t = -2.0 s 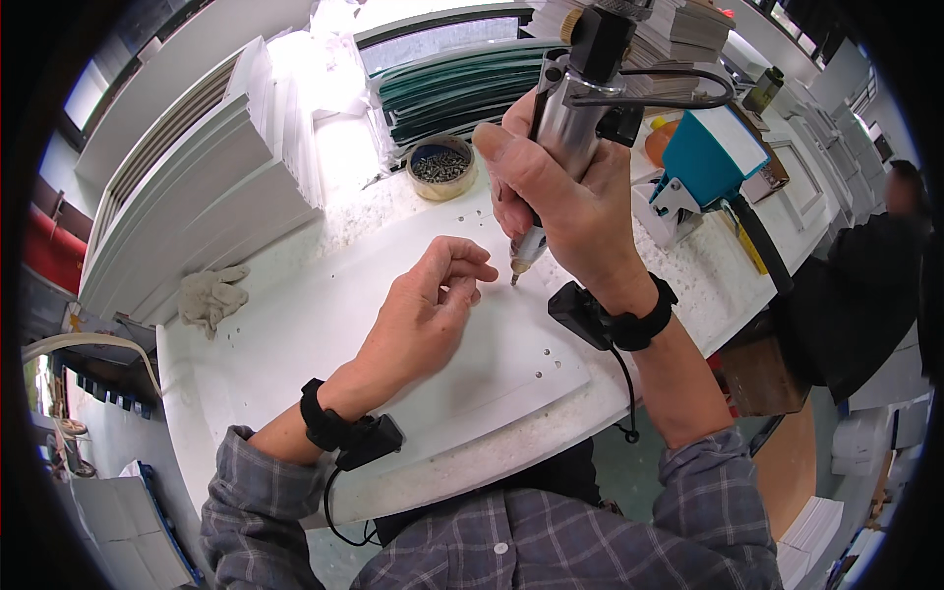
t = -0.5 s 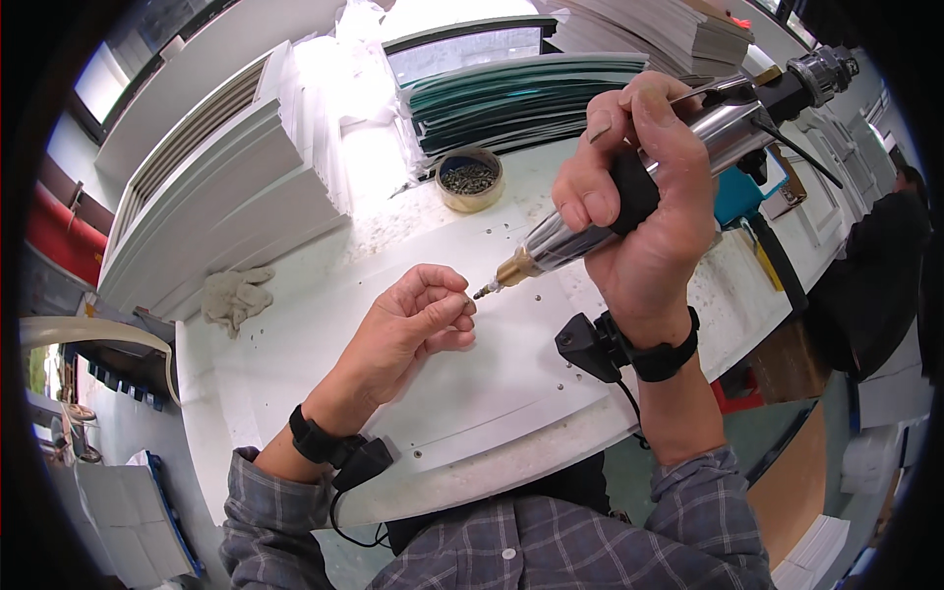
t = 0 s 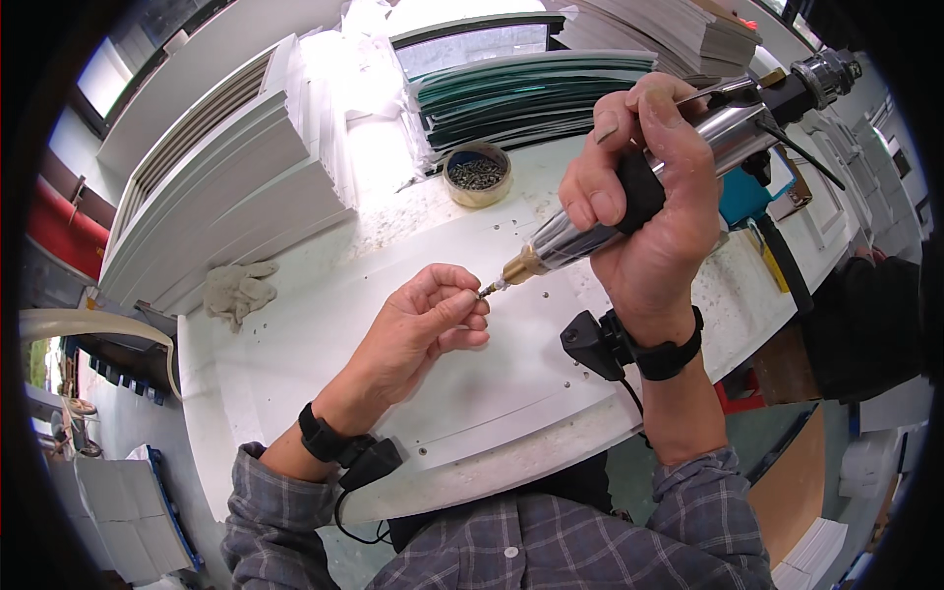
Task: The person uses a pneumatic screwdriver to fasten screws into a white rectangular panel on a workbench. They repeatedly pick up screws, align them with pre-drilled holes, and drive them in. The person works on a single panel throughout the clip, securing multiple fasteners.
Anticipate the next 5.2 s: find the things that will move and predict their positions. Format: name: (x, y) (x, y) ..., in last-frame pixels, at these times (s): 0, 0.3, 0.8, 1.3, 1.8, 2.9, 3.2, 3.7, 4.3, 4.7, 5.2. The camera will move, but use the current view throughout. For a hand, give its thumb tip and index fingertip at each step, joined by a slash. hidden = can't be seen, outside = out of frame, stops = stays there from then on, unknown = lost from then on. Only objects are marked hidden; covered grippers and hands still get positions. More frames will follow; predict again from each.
silver pneumatic screwdriver: (690, 153) (694, 145) (694, 147) (692, 145) (595, 79) (541, 97) (568, 84) (640, 109) (590, 125) (463, 150) (428, 163)
small metal screw: (478, 298) (488, 293) (489, 294) (489, 297) (515, 233) (513, 228) (506, 249) (506, 249) hidden hidden hidden
left hand: (466, 292)/(474, 285) (484, 297)/(486, 287) (484, 300)/(484, 281) (482, 299)/(481, 281) (498, 246)/(505, 229) (479, 230)/(493, 213) (427, 286)/(426, 276) (442, 285)/(441, 276) (370, 328)/(366, 325) (367, 345)/(366, 327) (366, 346)/(364, 333)
right hand: (667, 100)/(636, 123) (669, 91)/(643, 115) (679, 89)/(648, 109) (671, 95)/(639, 107) (523, 59)/(522, 79) (475, 99)/(490, 125) (494, 76)/(491, 89) (563, 84)/(555, 114) (513, 70)/(489, 111) (406, 78)/(400, 132) (374, 105)/(378, 131)

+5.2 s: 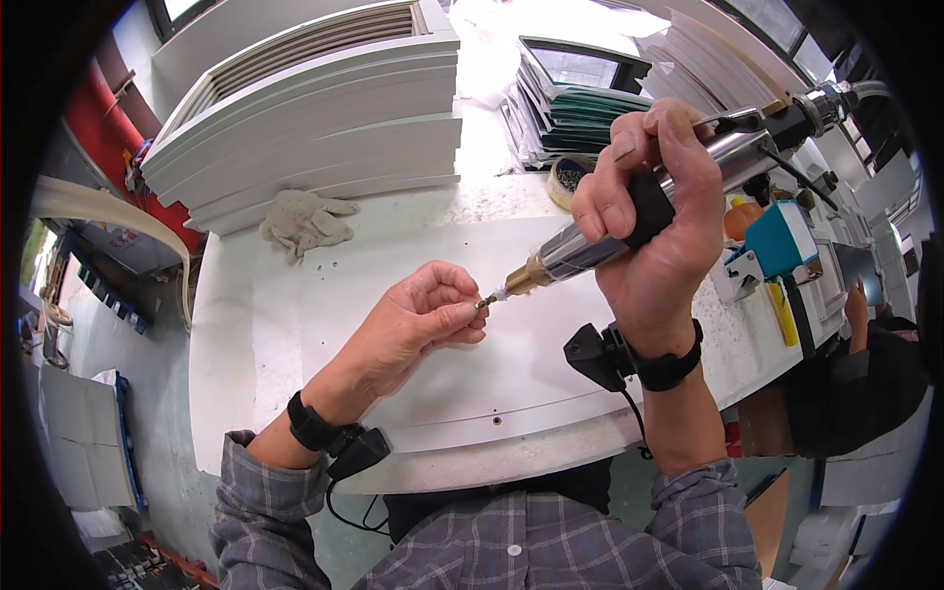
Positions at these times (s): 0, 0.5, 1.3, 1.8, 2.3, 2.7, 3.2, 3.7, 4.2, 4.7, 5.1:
silver pneumatic screwdriver: (696, 173) (541, 65) (493, 94) (491, 89) (743, 192) (753, 214) (737, 230) (732, 236) (737, 263) (724, 283) (720, 287)
small metal screw: (481, 305) (473, 238) (467, 243) stops
small metal screw: hidden hidden hidden hidden hidden hidden hidden hidden (464, 357) (473, 386) (477, 385)
left hand: (475, 304)/(470, 292) (457, 246)/(463, 231) (438, 286)/(454, 241) (434, 280)/(454, 245) (520, 300)/(522, 287) (512, 287)/(510, 280) (505, 306)/(500, 297) (495, 309)/(492, 300) (473, 375)/(467, 364) (473, 406)/(472, 389) (475, 408)/(470, 387)
right hand: (683, 122)/(656, 132) (469, 57)/(470, 81) (434, 99)/(445, 119) (436, 91)/(440, 109) (716, 151)/(686, 170) (732, 178)/(705, 195) (715, 195)/(690, 208) (714, 202)/(687, 214) (727, 220)/(695, 231) (727, 241)/(684, 237) (722, 246)/(679, 244)

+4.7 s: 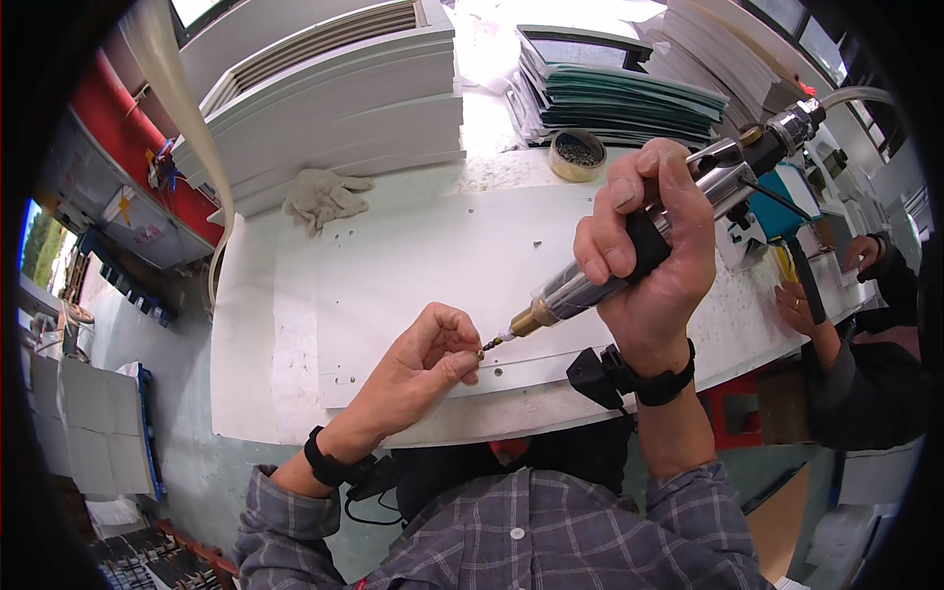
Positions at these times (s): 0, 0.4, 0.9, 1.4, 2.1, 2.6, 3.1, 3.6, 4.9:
silver pneumatic screwdriver: (690, 204) (683, 203) (650, 205) (590, 226) (535, 258) (691, 141) (692, 148) (628, 139) (331, 247)
small metal screw: (481, 353) (485, 351) (498, 351) (505, 353) (494, 359) stops
small metal screw: (537, 243) (537, 243) (537, 243) (537, 243) (537, 243) (537, 243) hidden hidden (332, 393)
left hand: (472, 356)/(472, 340) (474, 357)/(471, 338) (482, 359)/(481, 341) (484, 358)/(488, 342) (467, 348)/(475, 330) (497, 248)/(499, 232) (518, 246)/(518, 239) (432, 300)/(423, 293) (335, 394)/(328, 383)
right hand: (687, 164)/(643, 163) (679, 165)/(636, 166) (609, 171)/(577, 189) (505, 212)/(512, 213) (445, 276)/(477, 275) (631, 116)/(618, 125) (643, 127)/(627, 139) (571, 106)/(552, 134) (289, 202)/(299, 220)

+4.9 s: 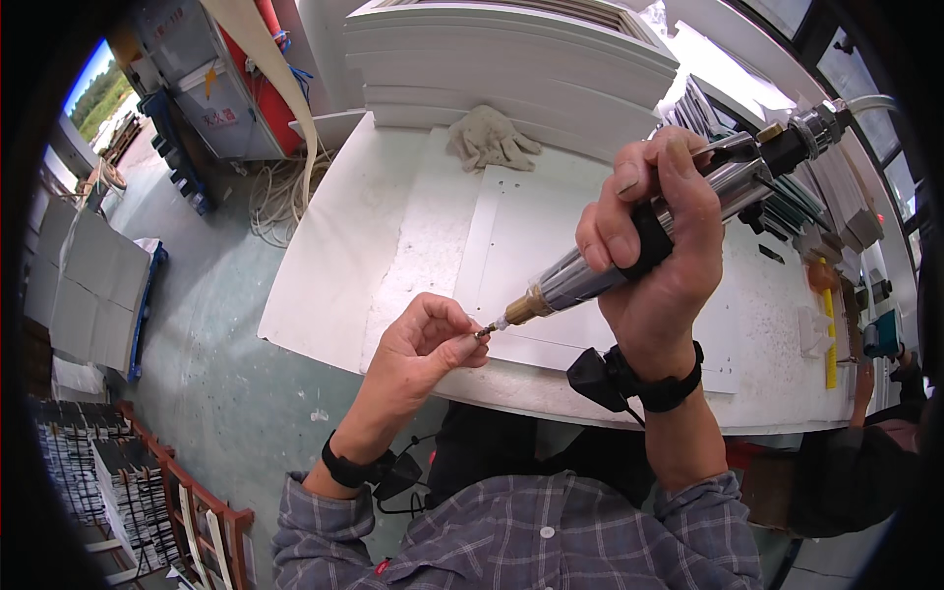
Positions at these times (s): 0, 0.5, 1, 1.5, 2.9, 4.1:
silver pneumatic screwdriver: (699, 204) (623, 139) (550, 149) (522, 160) (839, 230) (838, 248)
small metal screw: (481, 333) (482, 302) (481, 307) (478, 306) hidden hidden
left hand: (473, 336)/(464, 322) (469, 312)/(467, 295) (462, 318)/(469, 294) (437, 311)/(456, 276) (710, 202)/(707, 198) (660, 241)/(654, 241)
right hand: (687, 147)/(656, 160) (556, 103)/(544, 119) (466, 135)/(468, 150) (437, 175)/(466, 181) (827, 202)/(817, 208) (828, 222)/(814, 228)

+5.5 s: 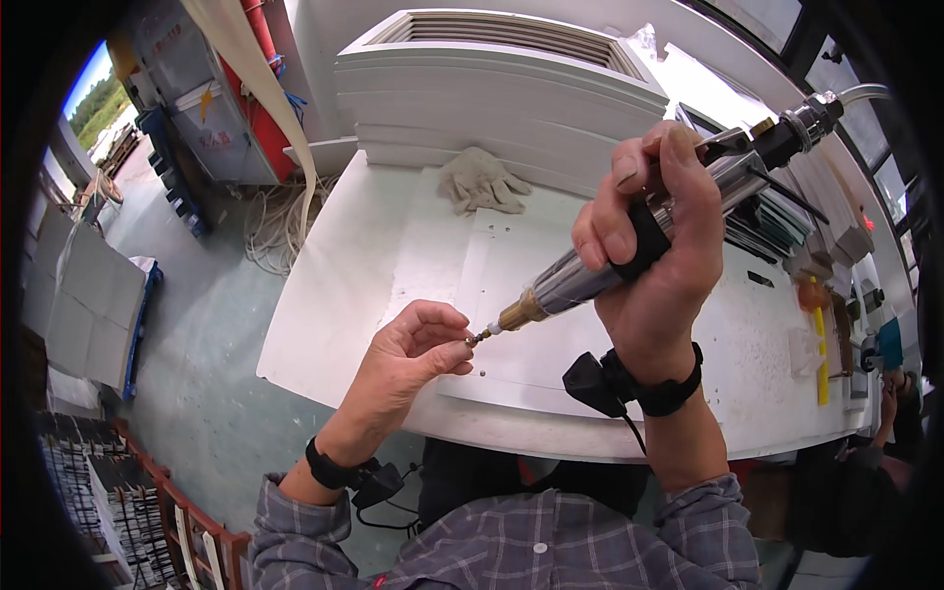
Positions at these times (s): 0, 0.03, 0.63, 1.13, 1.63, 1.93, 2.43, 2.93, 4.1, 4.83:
silver pneumatic screwdriver: (699, 198) (697, 198) (684, 194) (671, 175) (554, 139) (551, 142) (526, 157) (663, 137) (798, 225) (810, 238)
small metal screw: (470, 341) (471, 341) (477, 341) (477, 334) (490, 284) (489, 287) (484, 293) hidden hidden hidden
small metal screw: hidden hidden hidden hidden hidden hidden hidden hidden (611, 293) (558, 282)
left hand: (461, 345)/(461, 323) (461, 346)/(461, 323) (464, 347)/(461, 328) (463, 340)/(461, 321) (469, 291)/(481, 276) (467, 291)/(480, 278) (455, 281)/(472, 262) (508, 284)/(514, 270) (585, 288)/(589, 284) (592, 295)/(599, 287)
right hand: (690, 136)/(649, 151) (685, 132)/(643, 147) (671, 133)/(632, 157) (656, 111)/(612, 133) (486, 120)/(488, 140) (490, 125)/(488, 143) (461, 154)/(475, 187) (614, 102)/(593, 117) (788, 189)/(769, 200) (798, 202)/(779, 212)

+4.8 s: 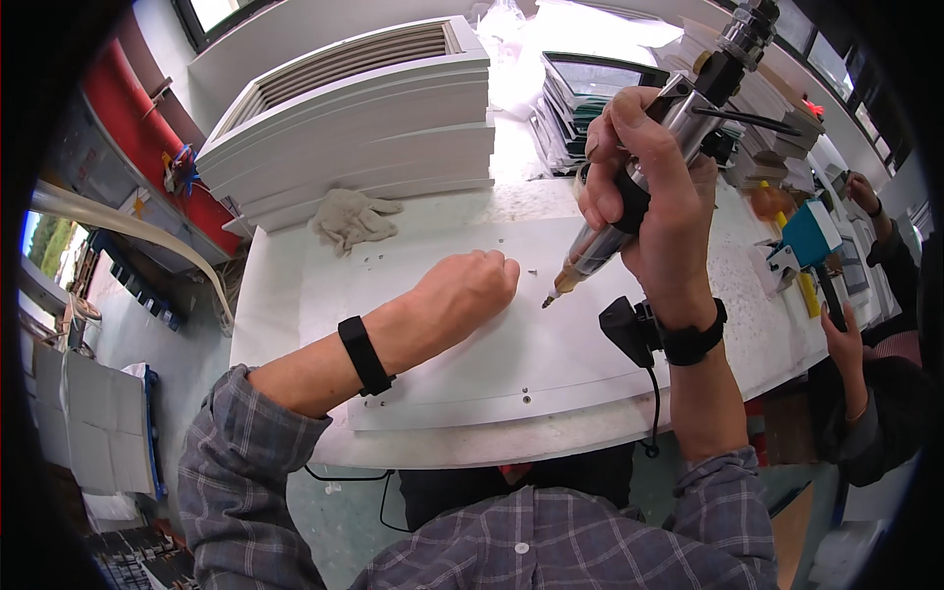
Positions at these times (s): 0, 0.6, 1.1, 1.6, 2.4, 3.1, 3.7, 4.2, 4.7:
silver pneumatic screwdriver: (673, 142) (523, 77) (404, 96) (393, 98) (329, 125) (318, 136) (314, 150) (302, 162) (236, 337)
small metal screw: (436, 293) (386, 300) (383, 295) (383, 294) (385, 264) (390, 265) (350, 267) (356, 272) (359, 267)
left hand: (485, 291)/(489, 281) (376, 293)/(372, 292) (367, 294)/(364, 283) (363, 294)/(361, 281) (362, 271)/(367, 257) (358, 276)/(367, 258) (339, 265)/(347, 239) (316, 272)/(324, 247) (337, 400)/(319, 367)
right hand: (628, 102)/(612, 128) (491, 30)/(468, 72) (366, 72)/(366, 105) (357, 75)/(355, 104) (282, 131)/(295, 148) (270, 149)/(286, 164) (269, 163)/(289, 182) (262, 179)/(284, 194) (243, 341)/(225, 325)

